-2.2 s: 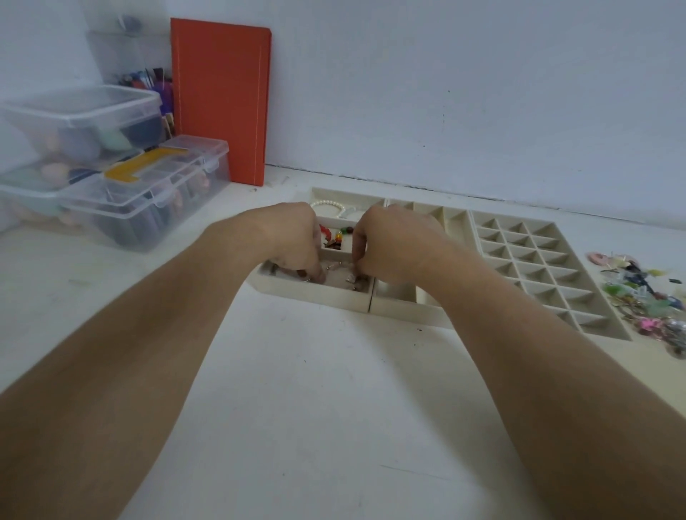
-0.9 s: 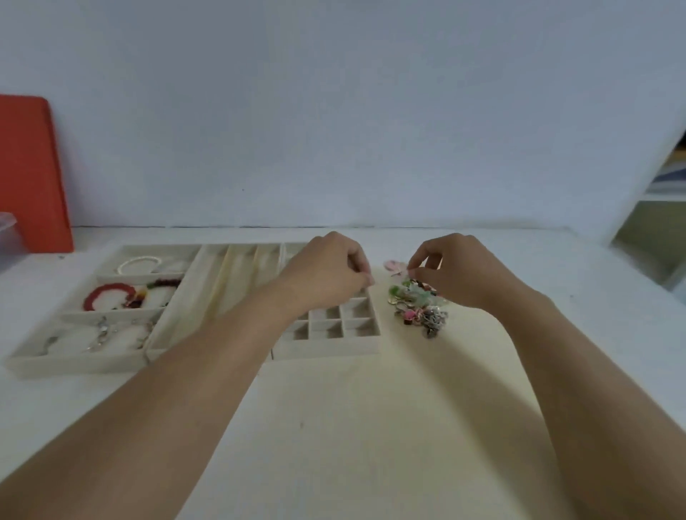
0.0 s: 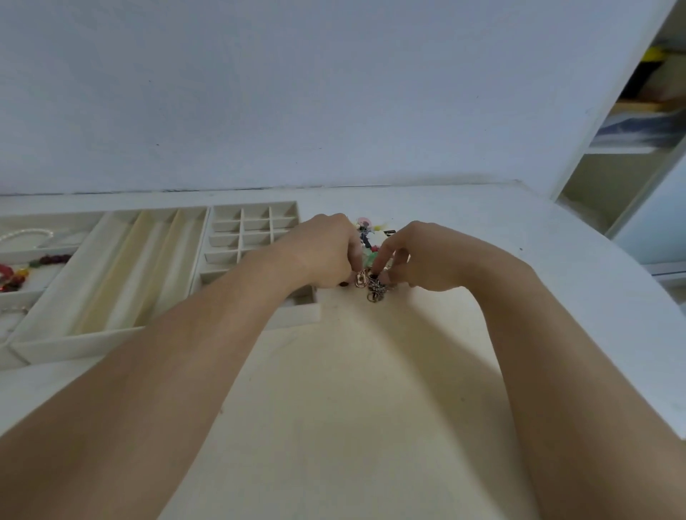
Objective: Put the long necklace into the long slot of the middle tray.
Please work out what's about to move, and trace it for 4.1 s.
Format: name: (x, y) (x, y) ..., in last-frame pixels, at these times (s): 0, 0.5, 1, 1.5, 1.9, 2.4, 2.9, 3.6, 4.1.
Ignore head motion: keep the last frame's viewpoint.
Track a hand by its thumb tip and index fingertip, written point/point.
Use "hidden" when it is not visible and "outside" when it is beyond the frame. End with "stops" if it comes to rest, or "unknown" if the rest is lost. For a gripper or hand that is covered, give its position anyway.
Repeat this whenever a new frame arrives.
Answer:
dark long chain necklace: (376, 287) (384, 283) (389, 277) (389, 230) (411, 225) (385, 227) (350, 205) (320, 211) (319, 196)
left hand: (351, 276)/(362, 271) (366, 270)/(370, 264) (380, 286)/(383, 275) (392, 255)/(392, 261) (383, 290)/(386, 280) (380, 182)/(398, 209) (315, 106)/(354, 133) (308, 97)/(347, 123) (264, 104)/(301, 120)
right hand: (379, 279)/(372, 273) (382, 269)/(387, 265) (383, 251)/(390, 242) (404, 162)/(409, 172) (430, 131)/(431, 143) (392, 185)/(379, 197) (365, 267)/(363, 274) (347, 253)/(344, 234) (338, 240)/(333, 249)

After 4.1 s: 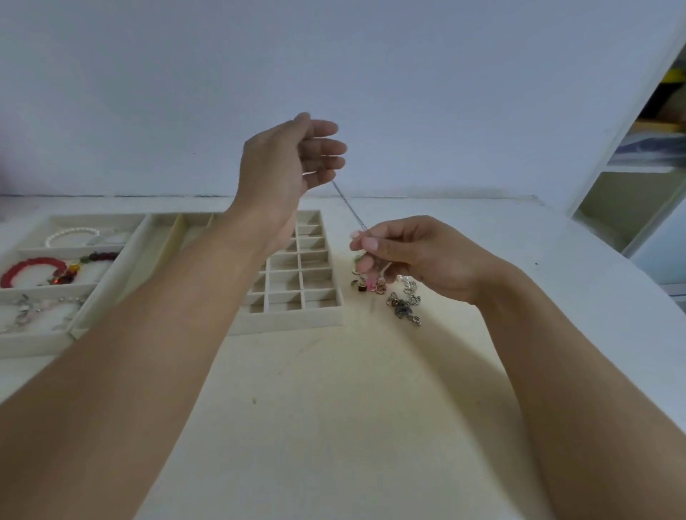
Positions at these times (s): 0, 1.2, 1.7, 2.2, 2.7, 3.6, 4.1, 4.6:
dark long chain necklace: (348, 206) (198, 202) (126, 229) (124, 260) (137, 273) (132, 268) stops
left hand: (303, 122)/(336, 137) (148, 257)/(140, 261) (112, 303)/(123, 306) (116, 308)/(114, 293) (103, 313)/(116, 302) (96, 315)/(92, 308) (98, 316)/(92, 310) (91, 319)/(97, 317)
right hand: (363, 247)/(358, 255) (281, 155)/(282, 149) (151, 163)/(150, 150) (152, 213)/(140, 202) (153, 238)/(172, 224) (177, 202)/(173, 203) (169, 227)/(177, 207) (178, 207)/(173, 205)

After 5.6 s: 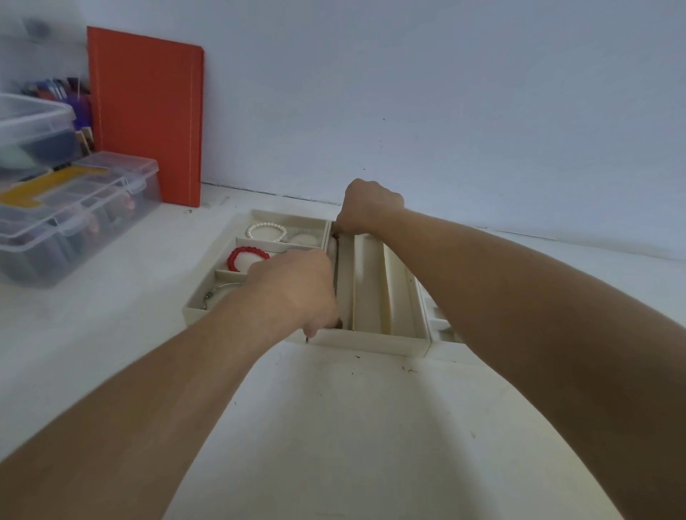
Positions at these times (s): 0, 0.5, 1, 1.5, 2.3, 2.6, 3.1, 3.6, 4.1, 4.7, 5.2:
dark long chain necklace: (337, 273) (388, 285) stops
thin silver chain necklace: hidden hidden (615, 356) (612, 358) (621, 354) (635, 343) (651, 307) (643, 269) (614, 274) (541, 295) (530, 282)
left hand: (317, 323)/(312, 316) (353, 273)/(341, 282) (504, 290)/(497, 293) (589, 356)/(597, 357) (605, 338)/(606, 333) (644, 311)/(639, 307) (645, 266)/(649, 258) (605, 252)/(635, 254) (570, 230)/(576, 229) (471, 265)/(483, 245) (454, 282)/(460, 258)
right hand: (353, 222)/(354, 213) (400, 224)/(408, 217) (558, 273)/(565, 285) (614, 361)/(614, 348) (636, 333)/(643, 339) (635, 360)/(630, 349) (630, 324)/(619, 325) (652, 283)/(653, 288) (649, 302)/(646, 302) (605, 328)/(596, 318) (601, 285)/(591, 283)

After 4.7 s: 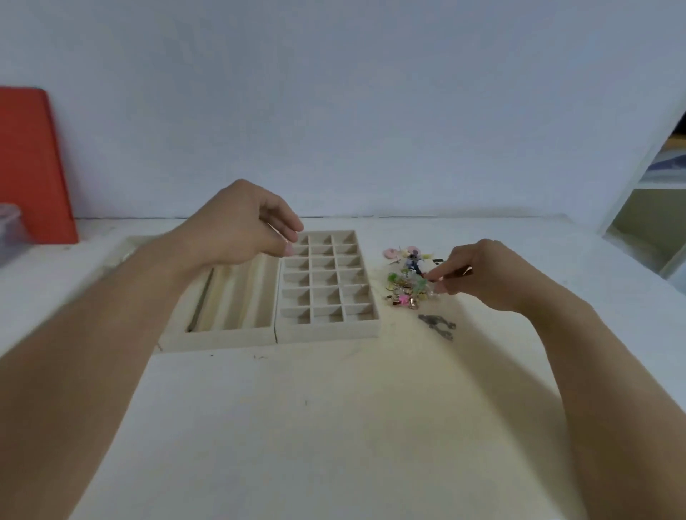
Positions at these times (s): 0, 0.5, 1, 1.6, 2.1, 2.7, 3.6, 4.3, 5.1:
thin silver chain necklace: (362, 268) (336, 259) (400, 245) (407, 239) (361, 180) (247, 228) (250, 224) (224, 264) (234, 283)
left hand: (292, 254)/(299, 234) (262, 271)/(264, 249) (393, 304)/(412, 305) (405, 263)/(399, 245) (361, 186)/(372, 197) (201, 245)/(205, 256) (221, 294)/(221, 302) (210, 319)/(204, 315) (208, 322)/(211, 321)
right hand: (438, 286)/(429, 279) (417, 251)/(409, 250) (413, 229)/(406, 229) (417, 213)/(408, 215) (388, 95)/(382, 90) (318, 212)/(304, 210) (276, 199)/(271, 198) (246, 236)/(235, 240) (246, 250)/(248, 234)

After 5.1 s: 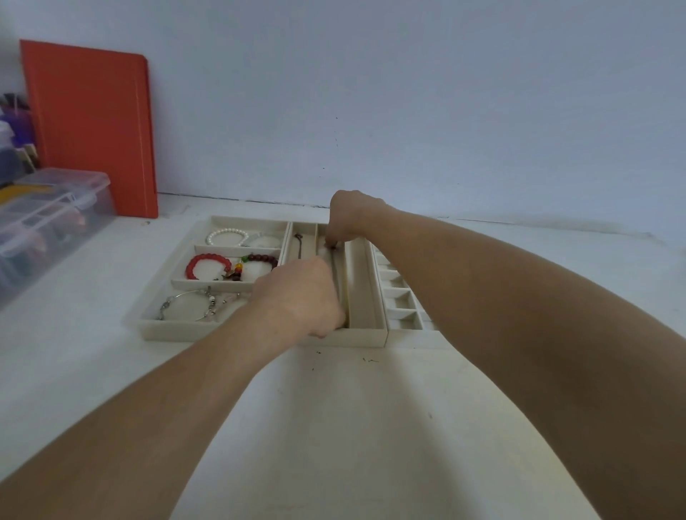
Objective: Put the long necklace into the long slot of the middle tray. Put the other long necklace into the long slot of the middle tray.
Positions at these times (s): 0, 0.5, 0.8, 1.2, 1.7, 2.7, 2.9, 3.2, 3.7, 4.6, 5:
silver necklace with round pendant: hidden hidden hidden hidden hidden hidden hidden hidden hidden (555, 348) (555, 312)
left hand: (316, 316)/(320, 315) (323, 321)/(318, 324) (324, 326)/(319, 328) (323, 326)/(320, 332) (318, 324)/(318, 334) (278, 250)/(267, 247) (271, 268)/(262, 271) (264, 271)/(258, 272) (326, 233)/(322, 246) (553, 333)/(548, 333) (571, 293)/(575, 281)
right hand: (334, 242)/(340, 226) (342, 229)/(342, 223) (343, 229)/(342, 223) (342, 229)/(341, 222) (342, 228)/(341, 222) (379, 231)/(394, 226) (386, 246)/(395, 241) (386, 245)/(390, 238) (395, 217)/(410, 230) (563, 346)/(560, 333) (556, 332)/(551, 321)

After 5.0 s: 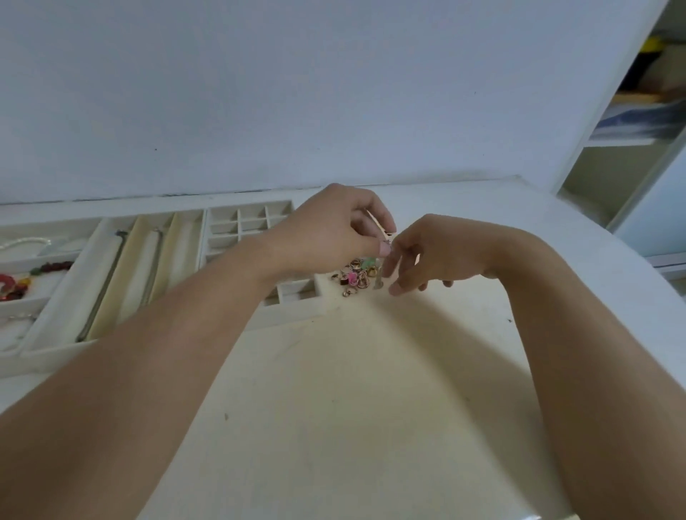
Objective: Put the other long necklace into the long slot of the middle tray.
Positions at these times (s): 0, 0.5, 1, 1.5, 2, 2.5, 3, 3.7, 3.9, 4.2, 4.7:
silver necklace with round pendant: (382, 270) (373, 259) (380, 270) (403, 261) (409, 260) (403, 267) (343, 169) (269, 148) (210, 149) (131, 130) (85, 124)
left hand: (387, 247)/(390, 234) (369, 205)/(376, 195) (386, 196)/(389, 187) (386, 212)/(385, 219) (381, 226)/(381, 215) (376, 171)/(380, 196) (250, 35)/(281, 44) (222, 4)/(246, 33) outside outside outside
right hand: (387, 291)/(384, 279) (379, 267)/(381, 272) (380, 267)/(380, 271) (428, 154)/(430, 166) (438, 142)/(432, 154) (406, 186)/(400, 191) (377, 262)/(376, 265) (281, 212)/(294, 212) (229, 177)/(239, 182) (137, 30)/(144, 47) outside

